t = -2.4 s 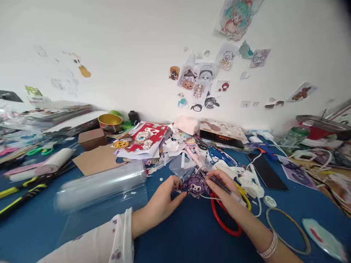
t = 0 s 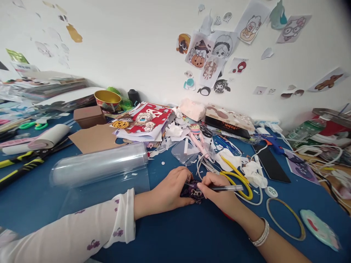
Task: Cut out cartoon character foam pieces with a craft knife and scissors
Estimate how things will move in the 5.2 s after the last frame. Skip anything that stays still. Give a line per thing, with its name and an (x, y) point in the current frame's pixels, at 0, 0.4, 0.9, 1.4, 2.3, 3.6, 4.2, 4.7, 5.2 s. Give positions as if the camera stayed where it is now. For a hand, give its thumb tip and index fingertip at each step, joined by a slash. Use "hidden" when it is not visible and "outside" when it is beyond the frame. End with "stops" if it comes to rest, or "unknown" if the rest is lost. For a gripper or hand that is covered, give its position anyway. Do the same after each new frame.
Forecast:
black pen with clear barrel: (220, 188) (218, 191) (217, 192) (217, 192) (219, 191) (219, 193) (219, 195) (217, 197) (227, 181)
right hand: (199, 183)/(210, 193) (197, 186)/(209, 195) (196, 187)/(208, 196) (197, 187)/(209, 196) (199, 185)/(209, 195) (198, 187)/(210, 197) (197, 190)/(209, 199) (194, 195)/(205, 202) (209, 172)/(214, 186)

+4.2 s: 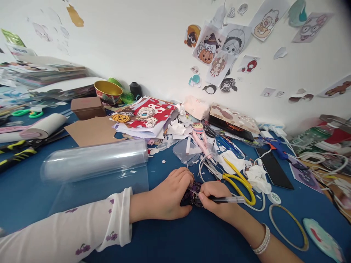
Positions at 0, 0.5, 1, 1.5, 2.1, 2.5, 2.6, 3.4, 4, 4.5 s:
black pen with clear barrel: (223, 199) (220, 201) (232, 185) (235, 181) (229, 191) (228, 194) (231, 192) (233, 206) (234, 209) (235, 212)
left hand: (187, 206)/(192, 192) (187, 204)/(194, 192) (192, 212)/(192, 191) (186, 199)/(192, 185) (194, 202)/(199, 190) (193, 207)/(201, 193) (190, 207)/(200, 193) (186, 205)/(192, 188) (191, 202)/(192, 190) (192, 201)/(192, 190)
right hand: (199, 192)/(212, 203) (196, 197)/(206, 206) (212, 175)/(217, 189) (214, 177)/(226, 188) (210, 189)/(225, 195) (209, 190)/(223, 197) (211, 188)/(225, 196) (212, 193)/(223, 207) (212, 194)/(214, 207) (209, 197)/(215, 211)

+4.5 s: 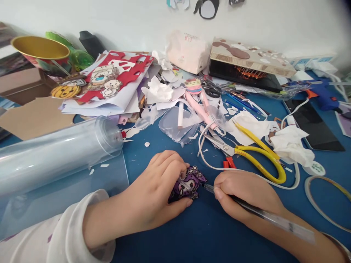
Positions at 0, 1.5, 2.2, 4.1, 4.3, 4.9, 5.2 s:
purple Kuromi character cutout: (188, 183) (188, 185) (182, 166) (159, 113) (146, 98) (118, 63) (118, 63)
black pen with clear barrel: (258, 212) (257, 221) (297, 195) (326, 190) (329, 186) (285, 175) (264, 125)
left hand: (188, 195)/(186, 184) (187, 195)/(186, 182) (181, 181)/(175, 166) (139, 80)/(140, 69) outside (191, 129)/(186, 116) (198, 94)/(194, 83)
right hand: (213, 189)/(223, 207) (214, 193)/(222, 214) (249, 163)/(244, 170) (316, 165)/(276, 159) (311, 163)/(274, 160) (264, 155)/(247, 152) (253, 114)/(238, 113)

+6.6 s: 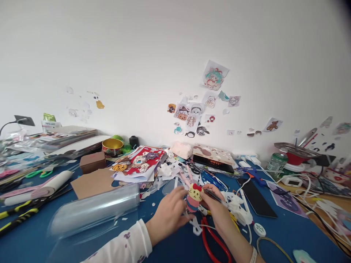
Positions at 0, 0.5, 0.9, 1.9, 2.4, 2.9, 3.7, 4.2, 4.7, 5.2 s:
black pen with clear barrel: (215, 198) (217, 201) (210, 219) (200, 229) stops
yellow and pink Hello Kitty foam cutout: (194, 198) (198, 209) (189, 236) (180, 242) stops
left hand: (191, 212)/(188, 209) (194, 239)/(190, 218) (181, 221)/(180, 216) (176, 232)/(176, 223) (176, 231)/(174, 221) (177, 232)/(174, 221) (177, 232)/(175, 221) stops
right hand: (200, 191)/(201, 191) (201, 198)/(201, 196) (195, 222)/(192, 220) (181, 229)/(192, 243) (181, 230)/(192, 245) (180, 230)/(192, 245) (181, 230)/(193, 243) (181, 228)/(193, 240) (182, 228)/(193, 243) (182, 229)/(193, 245)

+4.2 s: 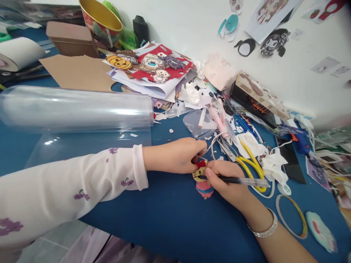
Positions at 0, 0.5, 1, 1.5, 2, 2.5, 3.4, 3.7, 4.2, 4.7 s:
black pen with clear barrel: (235, 180) (235, 180) (235, 181) (234, 183) (236, 183) (236, 183) (237, 192) (235, 199) stops
left hand: (195, 165)/(199, 159) (195, 166)/(199, 159) (195, 164)/(200, 160) (196, 165)/(199, 160) (195, 164)/(199, 159) (194, 164)/(198, 160) (191, 171)/(198, 163) stops
right hand: (206, 168)/(220, 184) (207, 168)/(219, 185) (207, 168)/(216, 186) (205, 171)/(216, 189) (207, 169)/(217, 188) (208, 171)/(215, 188) (206, 174)/(217, 193) (203, 177)/(212, 196) stops

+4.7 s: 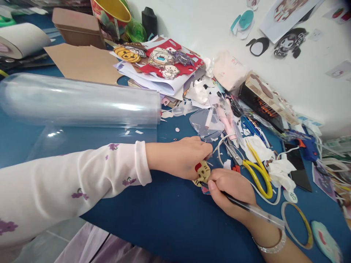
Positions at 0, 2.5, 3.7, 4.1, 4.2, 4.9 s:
yellow and pink Hello Kitty foam cutout: (203, 176) (222, 160) stops
teal-haired girl foam cutout: hidden hidden (222, 68) (274, 47) (279, 46) (226, 135)
right hand: (210, 181)/(218, 200) (270, 90)/(264, 92) (235, 66)/(236, 65) (281, 59)/(281, 57) (287, 69)/(283, 64) (263, 138)/(256, 121)

